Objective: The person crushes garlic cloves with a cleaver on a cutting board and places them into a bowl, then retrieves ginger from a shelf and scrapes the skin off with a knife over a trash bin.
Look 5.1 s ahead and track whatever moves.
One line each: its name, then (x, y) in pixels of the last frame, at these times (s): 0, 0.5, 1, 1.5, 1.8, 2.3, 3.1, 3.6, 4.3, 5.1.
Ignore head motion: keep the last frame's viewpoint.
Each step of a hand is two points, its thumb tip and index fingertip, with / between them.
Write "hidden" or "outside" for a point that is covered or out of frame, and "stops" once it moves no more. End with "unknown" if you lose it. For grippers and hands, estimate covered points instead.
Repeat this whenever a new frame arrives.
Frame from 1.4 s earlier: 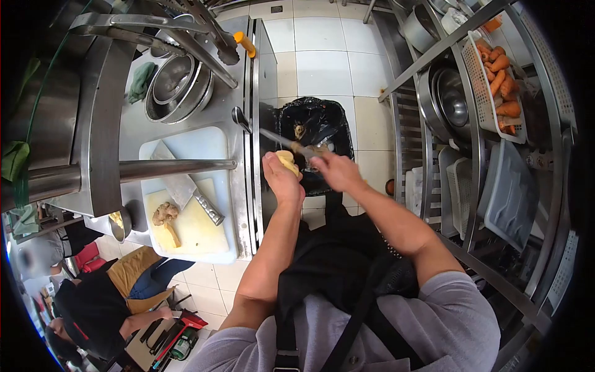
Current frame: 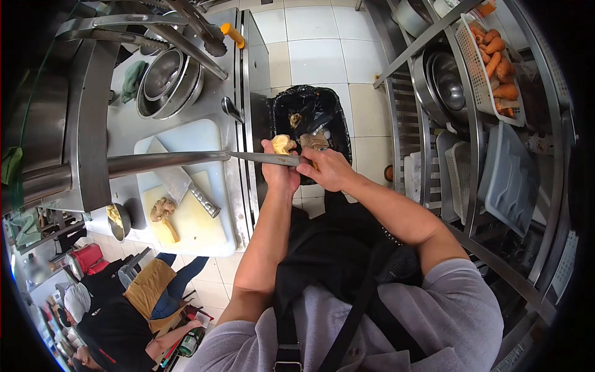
partly peeled ginger piece: (283, 144) (279, 143) (284, 148) (294, 155) (290, 147) (284, 136) (296, 144) (296, 144) (293, 147) (299, 156)
knife with orange handle: (286, 160) (289, 151) (297, 134) (293, 136) (287, 143) (291, 154) (292, 142) (307, 129) (308, 137) (300, 143)
left hand: (262, 139)/(284, 136) (262, 142)/(280, 138) (268, 131)/(287, 131) (284, 135)/(298, 134) (277, 135)/(288, 133) (264, 124)/(285, 121) (280, 129)/(299, 129) (277, 125)/(301, 122) (270, 131)/(299, 129) (286, 139)/(307, 141)
right hand: (295, 165)/(309, 161) (293, 158)/(311, 157) (309, 143)/(312, 148) (308, 145)/(305, 146) (306, 152)/(308, 142) (308, 157)/(305, 145) (309, 154)/(315, 142) (317, 139)/(321, 141) (317, 145)/(318, 143) (308, 155)/(306, 155)

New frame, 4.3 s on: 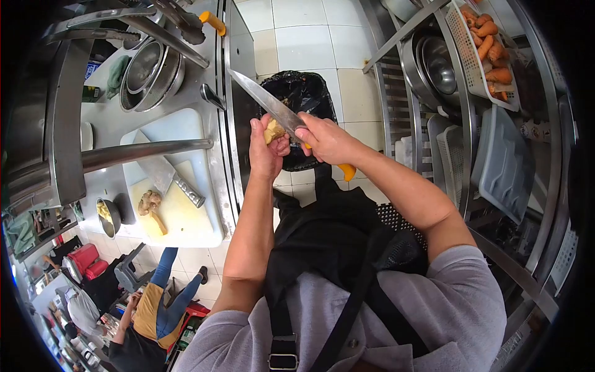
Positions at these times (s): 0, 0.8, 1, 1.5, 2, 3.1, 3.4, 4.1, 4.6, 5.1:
partly peeled ginger piece: (273, 131) (281, 140) (285, 134) (265, 117) (264, 113) (263, 120) (272, 126) (265, 119) (271, 113) (272, 115)
knife with orange handle: (288, 120) (281, 126) (284, 122) (274, 119) (272, 120) (285, 114) (281, 115) (300, 97) (289, 104) (283, 109)
left hand: (249, 115)/(280, 112) (267, 123)/(289, 124) (268, 117)/(290, 120) (239, 112)/(261, 100) (245, 108)/(259, 97) (236, 109)/(266, 97) (245, 109)/(278, 100) (234, 112)/(261, 103) (280, 103)/(265, 95) (256, 104)/(270, 98)
right hand: (298, 127)/(300, 125) (289, 138)/(288, 138) (288, 131)/(289, 132) (299, 137)/(295, 125) (296, 139)/(292, 128) (293, 126)/(299, 120) (291, 131)/(294, 121) (311, 112)/(305, 93) (295, 112)/(292, 105) (294, 120)/(288, 98)

